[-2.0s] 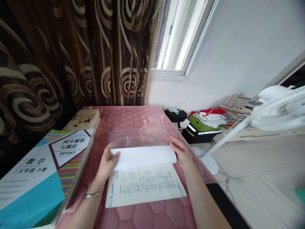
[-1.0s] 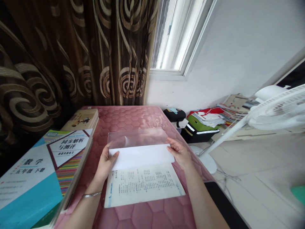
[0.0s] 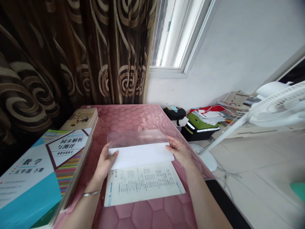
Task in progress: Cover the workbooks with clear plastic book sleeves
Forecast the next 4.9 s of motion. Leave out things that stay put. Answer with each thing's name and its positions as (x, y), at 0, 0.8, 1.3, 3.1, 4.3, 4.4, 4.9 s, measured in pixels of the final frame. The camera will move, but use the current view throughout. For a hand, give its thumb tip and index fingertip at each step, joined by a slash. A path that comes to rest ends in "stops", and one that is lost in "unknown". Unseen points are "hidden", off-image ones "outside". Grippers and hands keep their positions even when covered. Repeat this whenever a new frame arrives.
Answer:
left hand: (118, 150)/(113, 141) (118, 151)/(114, 142) (116, 150)/(112, 141) (115, 151)/(111, 144) (110, 158)/(109, 165) (110, 158)/(109, 165) (111, 155)/(112, 163)
right hand: (165, 146)/(165, 136) (165, 146)/(164, 139) (167, 143)/(166, 147) unknown

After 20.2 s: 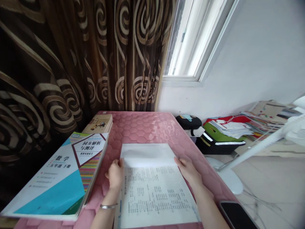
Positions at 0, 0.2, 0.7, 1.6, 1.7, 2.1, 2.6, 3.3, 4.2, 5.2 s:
open workbook with white inside cover: (152, 178) (152, 178) (149, 177) (149, 168) (149, 168) (149, 172) (148, 176) (148, 173) stops
clear plastic book sleeve: (146, 151) (146, 151) (145, 150) (146, 141) (146, 141) (142, 145) (145, 149) stops
left hand: (121, 160)/(122, 165) (121, 160)/(122, 165) (120, 160)/(121, 166) (124, 153)/(119, 150) (126, 155)/(120, 150) (156, 216)/(158, 202) (147, 215)/(157, 205) (133, 161)/(130, 151) (141, 145)/(140, 138) (145, 145)/(145, 138)

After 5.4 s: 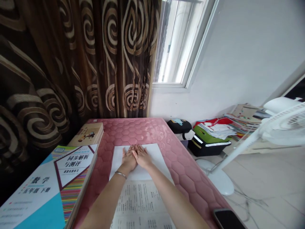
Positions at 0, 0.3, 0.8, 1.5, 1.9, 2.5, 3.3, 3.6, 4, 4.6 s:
left hand: (137, 156)/(137, 147) (129, 154)/(128, 147) (129, 155)/(131, 147) (124, 161)/(122, 154) outside unknown
right hand: (133, 151)/(135, 146) (146, 150)/(150, 145) (140, 150)/(141, 144) (151, 151)/(154, 146) (153, 159)/(150, 152) (137, 180)/(136, 170) (115, 158)/(122, 154) (113, 174)/(121, 162) (115, 156)/(122, 154) (113, 167)/(121, 159)

